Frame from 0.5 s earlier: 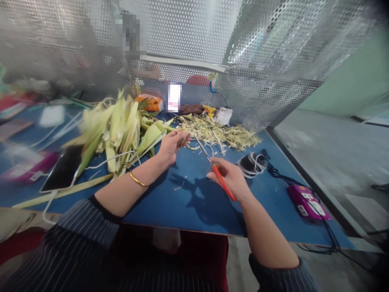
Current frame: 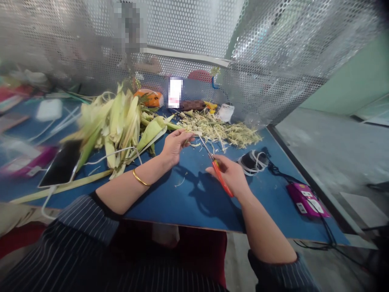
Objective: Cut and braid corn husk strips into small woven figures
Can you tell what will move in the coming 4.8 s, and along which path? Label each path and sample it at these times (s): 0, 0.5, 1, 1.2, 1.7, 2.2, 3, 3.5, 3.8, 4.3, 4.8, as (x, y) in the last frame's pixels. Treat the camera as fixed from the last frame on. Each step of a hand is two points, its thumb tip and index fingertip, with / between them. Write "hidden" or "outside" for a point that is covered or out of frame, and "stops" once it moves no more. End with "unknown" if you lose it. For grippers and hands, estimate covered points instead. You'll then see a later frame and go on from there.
red and yellow handled scissors: (215, 165) (215, 164) (215, 164) (215, 162) (205, 169) stops
small woven corn husk figure: (193, 135) (193, 136) (192, 135) (192, 135) (198, 138) (201, 138) (198, 144) (200, 145) (198, 145) (199, 144) (198, 149)
left hand: (194, 133)/(189, 134) (195, 134)/(192, 134) (195, 134)/(192, 135) (195, 134)/(193, 133) (201, 138)/(197, 137) (203, 140)/(199, 137) (200, 141)/(195, 146) (202, 144)/(199, 148) (202, 142)/(198, 149) (198, 140)/(198, 144) (200, 146)/(198, 152)
right hand: (205, 168)/(210, 160) (206, 168)/(209, 163) (207, 166)/(210, 160) (210, 163)/(214, 158) (210, 164)/(210, 163) (202, 144)/(203, 147) (203, 150)/(201, 155) (204, 149)/(201, 152) (204, 150)/(201, 152) (203, 149)/(201, 147) (200, 151)/(198, 153)

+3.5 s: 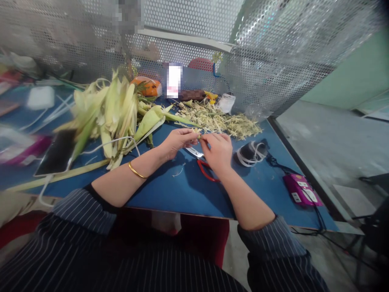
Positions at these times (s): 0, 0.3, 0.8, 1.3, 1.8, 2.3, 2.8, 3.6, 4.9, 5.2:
red and yellow handled scissors: (201, 161) (201, 161) (201, 161) (201, 161) (201, 161) (201, 161) (201, 161) (200, 152) (197, 143) (197, 144)
small woven corn husk figure: (199, 135) (197, 135) (197, 134) (196, 139) (196, 136) (200, 134) (200, 137) (181, 121) stops
left hand: (201, 133)/(197, 138) (200, 131)/(196, 139) (197, 130)/(196, 134) (198, 136)/(196, 142) (198, 132)/(195, 138) (201, 134)/(198, 134) (202, 142)/(199, 141) (183, 118)/(181, 118) stops
right hand: (202, 139)/(200, 142) (202, 140)/(200, 143) (201, 139)/(199, 137) (198, 141)/(196, 143) (198, 139)/(198, 138) (203, 137)/(202, 137) (204, 137)/(202, 138) (208, 159)/(203, 149) (191, 145)/(192, 147) (188, 146)/(191, 148)

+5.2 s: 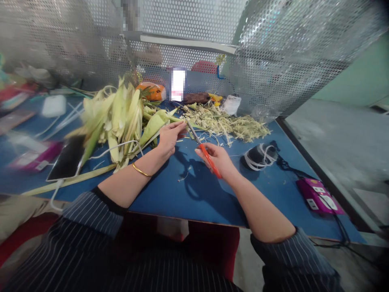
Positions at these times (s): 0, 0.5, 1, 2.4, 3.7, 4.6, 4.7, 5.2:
red and yellow handled scissors: (203, 148) (204, 146) (217, 139) (210, 143) (212, 143) (212, 160) stops
small woven corn husk figure: (185, 123) (185, 124) (191, 130) (183, 120) (185, 122) (204, 143) stops
left hand: (187, 124)/(185, 124) (186, 124)/(184, 123) (193, 130)/(189, 128) (185, 125)/(180, 117) (187, 125)/(185, 120) (203, 141)/(202, 139) (204, 142)/(205, 141) (207, 145)/(206, 143)
right hand: (193, 150)/(196, 152) (195, 148)/(199, 150) (208, 139)/(208, 137) (210, 149)/(211, 140) (210, 146)/(213, 139) (210, 141)/(212, 142) (211, 141)/(211, 143) (211, 144)/(210, 146)

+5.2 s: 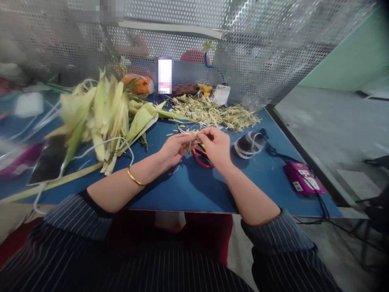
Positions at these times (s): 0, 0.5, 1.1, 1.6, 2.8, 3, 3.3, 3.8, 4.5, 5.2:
small woven corn husk figure: (193, 138) (194, 133) (193, 132) (191, 135) (183, 131) (167, 116) (160, 109) hidden hidden hidden
broad pale green corn husk leaf: (171, 115) (171, 115) (171, 115) (171, 115) (171, 115) (171, 115) (171, 115) (172, 119) (173, 129) (175, 137)
left hand: (195, 137)/(195, 135) (192, 131)/(193, 131) (197, 133)/(194, 135) (193, 131)/(189, 135) (182, 132)/(183, 134) (165, 119)/(168, 118) (161, 114)/(163, 117) unknown
right hand: (200, 135)/(199, 137) (209, 125)/(207, 130) (196, 140)/(199, 148) (193, 140)/(196, 150) (196, 146)/(191, 142) (197, 147)/(191, 141) (197, 147)/(191, 141) (196, 146)/(191, 142) (199, 135)/(197, 140) (189, 139)/(193, 147)

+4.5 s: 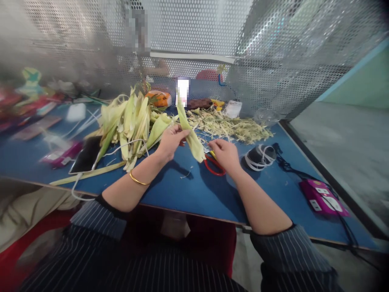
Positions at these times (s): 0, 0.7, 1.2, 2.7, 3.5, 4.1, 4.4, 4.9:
red and yellow handled scissors: (209, 157) (209, 157) (209, 157) (209, 155) (212, 142) (207, 148) (207, 147) (213, 143)
broad pale green corn husk leaf: (190, 135) (191, 143) (190, 141) (188, 137) (179, 138) (180, 142) (179, 143) (183, 142)
left hand: (191, 131)/(189, 132) (200, 145)/(199, 143) (190, 136)/(189, 136) (195, 134)/(190, 137) (187, 131)/(186, 133) (192, 136)/(191, 137) stops
right hand: (211, 144)/(208, 148) (202, 147)/(204, 154) (196, 154)/(200, 153) (215, 158)/(216, 151) (209, 149)/(210, 145) (203, 151)/(204, 151) (201, 151)/(203, 152) (209, 146)/(213, 142)

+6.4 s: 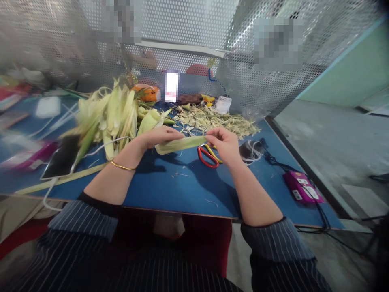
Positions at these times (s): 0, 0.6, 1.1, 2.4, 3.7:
broad pale green corn husk leaf: (181, 144) (190, 143) (179, 138) (193, 141) (191, 141)
left hand: (183, 137)/(182, 144) (194, 146)/(185, 151) (187, 127)/(188, 130) (196, 145)/(197, 143) (194, 140)/(195, 141)
right hand: (207, 137)/(208, 136) (209, 131)/(209, 137) (211, 134)/(211, 132) (195, 142)/(199, 146) (196, 142)/(199, 147)

